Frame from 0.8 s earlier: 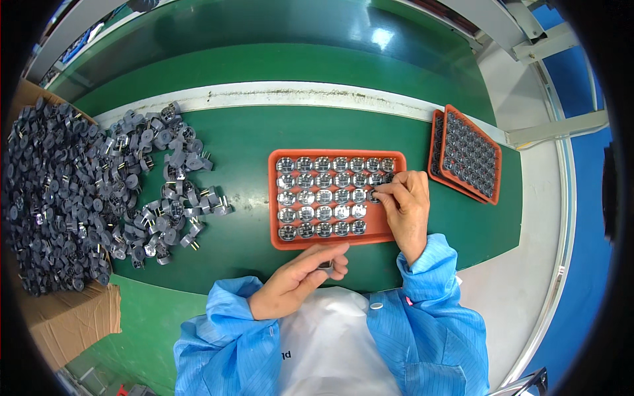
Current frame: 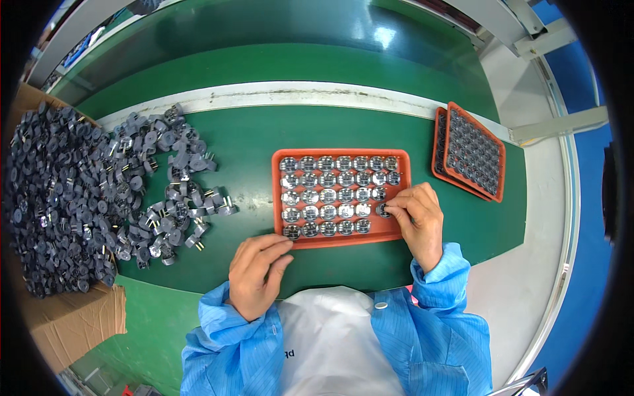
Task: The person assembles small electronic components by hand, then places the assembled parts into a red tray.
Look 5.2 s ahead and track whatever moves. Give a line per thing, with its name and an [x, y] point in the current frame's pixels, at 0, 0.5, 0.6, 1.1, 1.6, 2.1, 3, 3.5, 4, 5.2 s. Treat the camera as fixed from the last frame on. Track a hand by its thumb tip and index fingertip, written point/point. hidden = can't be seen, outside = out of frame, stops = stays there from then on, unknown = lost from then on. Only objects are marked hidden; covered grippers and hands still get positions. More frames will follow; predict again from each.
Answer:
handful of gray plug components: hidden hidden hidden [227, 201] [221, 204] [200, 200] [288, 267] [322, 264] [325, 265] [329, 268]
round gray plug component: hidden hidden hidden hidden hidden hidden [330, 265] [385, 236] [380, 223] [381, 224]
left hand: [290, 260]/[290, 243] [242, 229]/[204, 210] [246, 222]/[208, 200] [255, 211]/[250, 191] [247, 206]/[235, 196] [205, 187]/[206, 183] [310, 275]/[301, 255] [345, 274]/[339, 256] [340, 269]/[340, 254] [349, 279]/[355, 258]
right hand: [392, 209]/[393, 206] [392, 207]/[397, 200] [392, 207]/[397, 199] [385, 210]/[387, 205] [380, 213]/[382, 208] [378, 215]/[380, 210] [327, 274]/[320, 252] [388, 234]/[389, 228] [382, 230]/[388, 219] [395, 225]/[395, 218]

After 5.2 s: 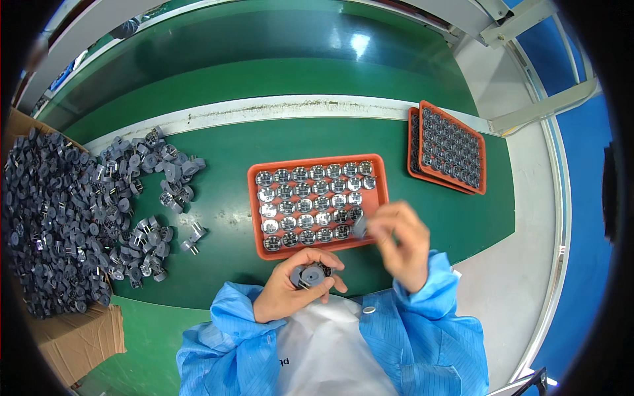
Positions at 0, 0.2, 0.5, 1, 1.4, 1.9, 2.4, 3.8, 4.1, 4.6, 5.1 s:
handful of gray plug components: [311, 275] [315, 274] [314, 264] [313, 281] [319, 281] [318, 274] [313, 269] [314, 276] [304, 269] [222, 238] [243, 236]
round gray plug component: [361, 228] [378, 200] [373, 195] stops
round gray plug component: hidden hidden hidden hidden [332, 261] [329, 258] [339, 256] [373, 211] stops
round gray plug component: hidden hidden hidden hidden hidden hidden hidden [334, 273] [378, 229] stops
left hand: [331, 284]/[336, 264] [333, 280]/[340, 258] [329, 270]/[331, 241] [333, 289]/[340, 241] [314, 249]/[335, 229] [328, 266]/[329, 218] [338, 271]/[339, 233] [344, 288]/[331, 261] [321, 275]/[322, 255] [242, 225]/[240, 218] [256, 226]/[258, 207]
right hand: [372, 228]/[371, 222] [387, 197]/[387, 187] [380, 194]/[378, 182] [339, 291]/[321, 275] [337, 263]/[328, 255] [333, 255]/[331, 249] [350, 247]/[351, 243] [341, 277]/[343, 266] [381, 228]/[385, 223] [380, 220]/[386, 212] [386, 200]/[391, 202]

